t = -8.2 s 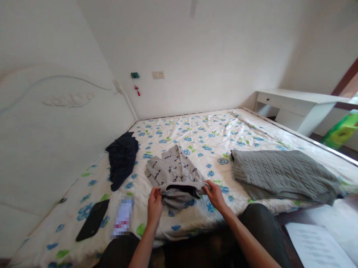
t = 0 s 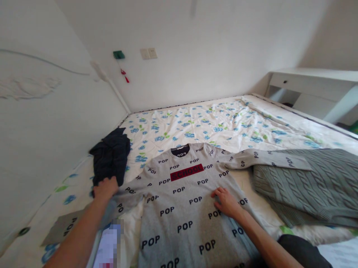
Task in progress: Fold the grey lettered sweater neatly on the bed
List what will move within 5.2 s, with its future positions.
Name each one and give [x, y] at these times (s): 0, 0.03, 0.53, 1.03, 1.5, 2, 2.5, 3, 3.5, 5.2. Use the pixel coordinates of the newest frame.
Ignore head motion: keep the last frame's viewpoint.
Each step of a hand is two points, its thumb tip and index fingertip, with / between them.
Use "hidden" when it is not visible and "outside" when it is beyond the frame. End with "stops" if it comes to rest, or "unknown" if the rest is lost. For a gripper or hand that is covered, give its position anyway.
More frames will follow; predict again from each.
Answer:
right hand: [218, 203]/[212, 198] [217, 203]/[212, 198] [217, 203]/[212, 197] [217, 192]/[215, 186] [281, 162]/[284, 161] unknown

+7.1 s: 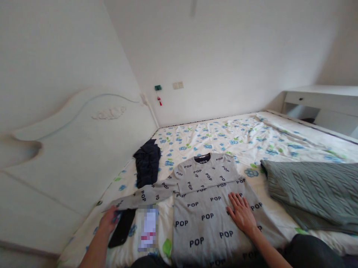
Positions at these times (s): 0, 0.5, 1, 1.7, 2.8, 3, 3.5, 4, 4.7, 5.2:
grey POP-lettered sweater: [210, 203] [210, 199] [210, 198] stops
right hand: [228, 206]/[229, 194] [227, 204]/[228, 192] [227, 204]/[228, 191] [228, 203]/[229, 191] [232, 183]/[231, 187] [233, 184]/[232, 187] [233, 184]/[232, 187] [233, 183]/[232, 182] [235, 174]/[236, 172] [241, 171]/[240, 170]

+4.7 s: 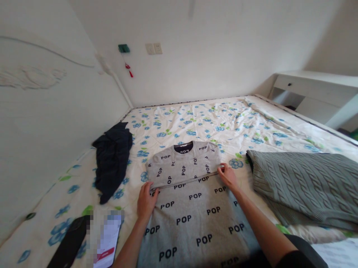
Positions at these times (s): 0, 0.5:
left hand: [156, 188]/[154, 182] [154, 190]/[154, 190]

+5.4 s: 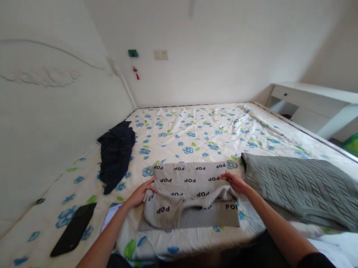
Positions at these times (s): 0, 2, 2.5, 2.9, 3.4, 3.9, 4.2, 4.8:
grey POP-lettered sweater: [190, 194] [191, 201] [192, 209] [190, 207] [191, 206] [191, 203] [191, 204] [196, 204]
left hand: [153, 191]/[152, 189] [149, 235]/[146, 226] [143, 213]/[139, 211] [157, 184]/[153, 183] [159, 174]/[157, 177] [153, 172]/[150, 173] [176, 175]/[177, 167] [165, 177]/[166, 171]
right hand: [223, 174]/[222, 176] [240, 221]/[243, 212] [240, 199]/[244, 196] [226, 177]/[229, 178] [220, 169]/[222, 172] [224, 167]/[228, 170] [215, 168]/[217, 161] [166, 180]/[167, 172]

